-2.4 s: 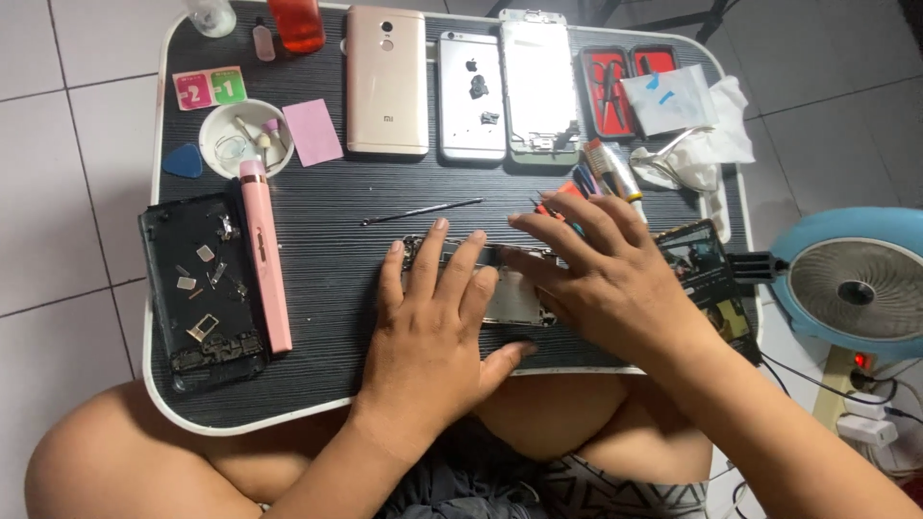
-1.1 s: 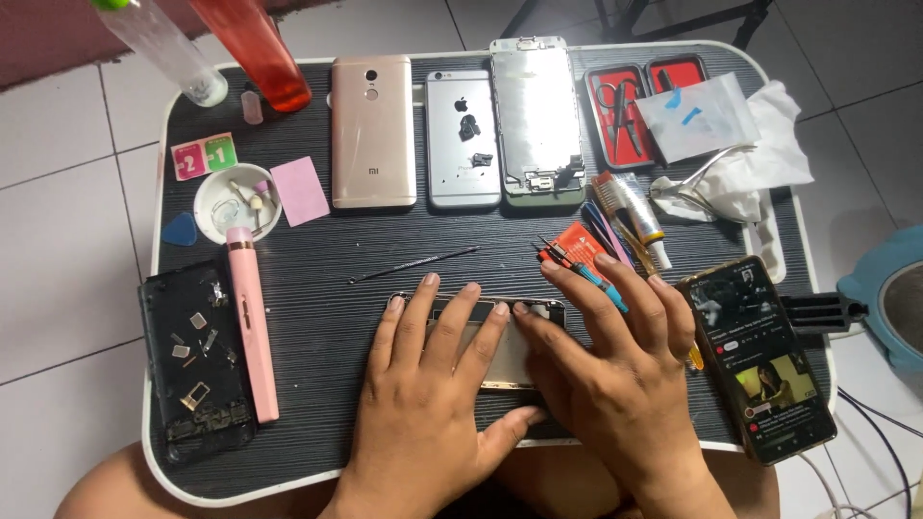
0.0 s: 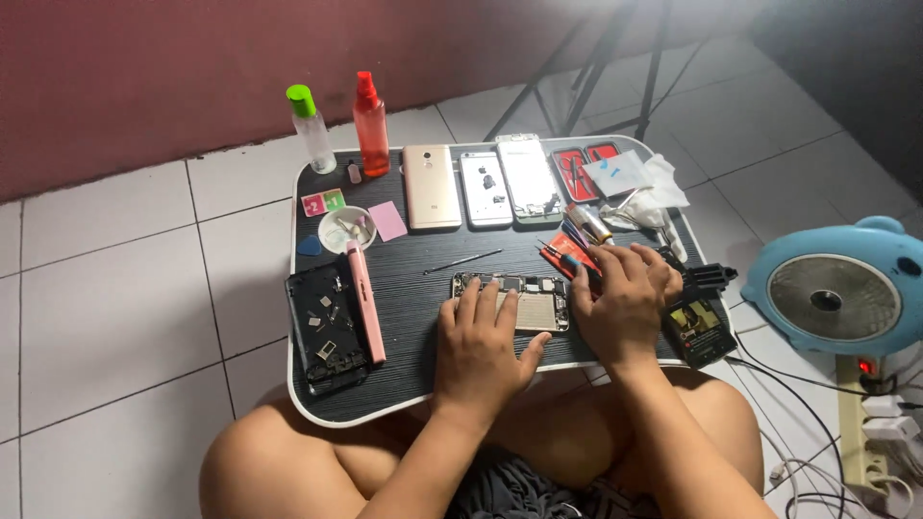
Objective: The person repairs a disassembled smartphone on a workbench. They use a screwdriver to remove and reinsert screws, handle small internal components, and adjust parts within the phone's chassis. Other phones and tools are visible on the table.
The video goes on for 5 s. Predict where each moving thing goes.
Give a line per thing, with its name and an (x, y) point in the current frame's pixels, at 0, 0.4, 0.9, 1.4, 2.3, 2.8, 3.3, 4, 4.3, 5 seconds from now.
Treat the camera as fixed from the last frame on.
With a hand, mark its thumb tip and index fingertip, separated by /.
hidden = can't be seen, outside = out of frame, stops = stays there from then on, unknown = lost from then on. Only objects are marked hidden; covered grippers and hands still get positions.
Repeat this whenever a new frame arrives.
opened smartphone chassis: (512, 304) (520, 292) (520, 292) (520, 292) (517, 286) (500, 285) stops
blue precision screwdriver: (574, 264) (599, 241) (622, 218) (664, 219) (552, 282) (488, 274) (485, 279) (487, 281) (486, 279) (496, 275)
left hand: (549, 337)/(512, 294) (518, 255)/(497, 232) (498, 218)/(490, 190) (494, 198)/(496, 189) (446, 271)/(456, 257) (451, 281)/(460, 268) (460, 293)/(470, 268) stops
right hand: (581, 271)/(591, 251) (585, 253)/(594, 245) (603, 245)/(618, 231) (634, 238)/(644, 225) (524, 329)/(556, 291) (498, 289)/(480, 261) (502, 291)/(476, 262) (500, 291)/(481, 258) stops

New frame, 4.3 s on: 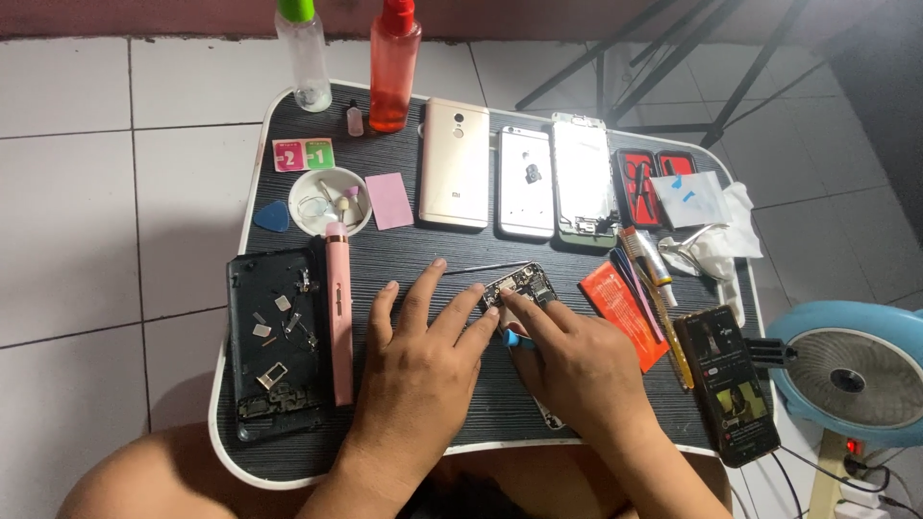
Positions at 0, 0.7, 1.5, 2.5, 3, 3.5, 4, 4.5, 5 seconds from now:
opened smartphone chassis: (532, 339) (534, 339) (532, 344) (550, 368) (556, 367) (556, 369) (556, 369) (561, 381) (559, 382)
blue precision screwdriver: (518, 339) (529, 338) (538, 331) (544, 329) (578, 339) (598, 347) (604, 280) (621, 304) (621, 304)
left hand: (478, 342)/(494, 314) (478, 341)/(494, 317) (486, 328)/(507, 294) (503, 366)/(529, 314) (484, 351)/(513, 294) (476, 341)/(469, 327) (470, 350)/(474, 345) (496, 334)/(499, 310) (493, 334)/(487, 293)
right hand: (529, 341)/(506, 295) (531, 338)/(516, 294) (535, 331)/(533, 291) (573, 352)/(573, 318) (608, 355)/(613, 319) (604, 347)/(623, 321) (617, 298)/(623, 284) (540, 354)/(544, 328) (525, 333)/(518, 333)

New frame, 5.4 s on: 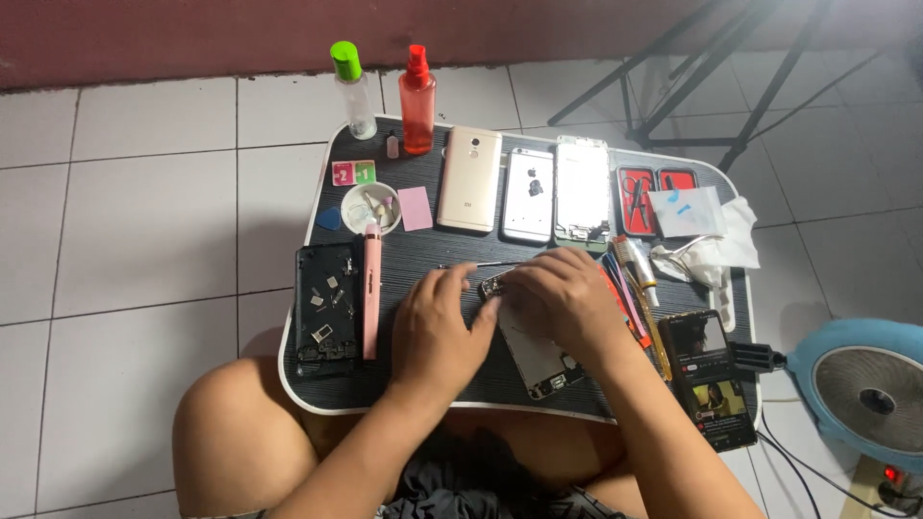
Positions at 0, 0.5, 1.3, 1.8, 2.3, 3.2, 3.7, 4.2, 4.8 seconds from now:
opened smartphone chassis: (535, 339) (524, 340) (516, 331) (511, 333) (508, 331) (557, 340) stops
blue precision screwdriver: (614, 287) (614, 287) (614, 287) (614, 287) (614, 287) (608, 293) (657, 316) (637, 318) (687, 297)
left hand: (489, 305)/(471, 268) (490, 323)/(486, 284) (491, 314)/(491, 277) (491, 316)/(489, 275) (487, 312)/(485, 274) (518, 247)/(523, 223) (519, 242)/(536, 216) (515, 243)/(538, 219) (579, 252)/(568, 241)
right hand: (508, 287)/(505, 280) (512, 286)/(509, 278) (509, 283)/(507, 276) (502, 287)/(498, 276) (505, 289)/(501, 269) (617, 309)/(628, 292) (669, 324)/(677, 308) (623, 338)/(687, 292) (649, 308)/(764, 290)

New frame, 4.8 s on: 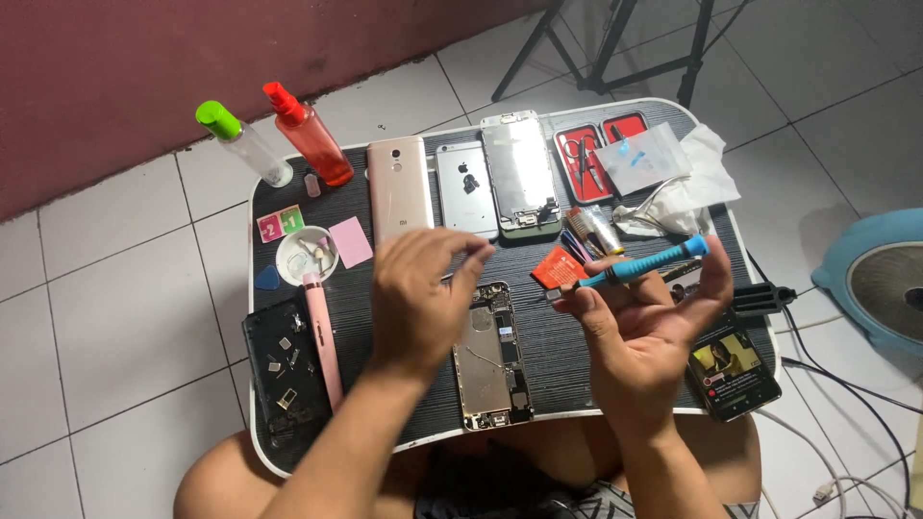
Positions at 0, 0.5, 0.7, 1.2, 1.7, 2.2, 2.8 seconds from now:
blue precision screwdriver: (635, 268) (639, 296) (636, 295) (627, 301) (622, 305) (620, 305) (611, 304)
left hand: (493, 255)/(481, 246) (514, 312)/(501, 309) (511, 312)/(501, 305) (505, 315)/(497, 307) (503, 318)/(498, 312) (506, 319)/(498, 314) (503, 321)/(489, 301)
right hand: (587, 297)/(708, 244) (579, 311)/(732, 287) (579, 308)/(725, 284) (573, 313)/(713, 296) (563, 315)/(702, 298) (566, 316)/(707, 296) (557, 318)/(687, 296)

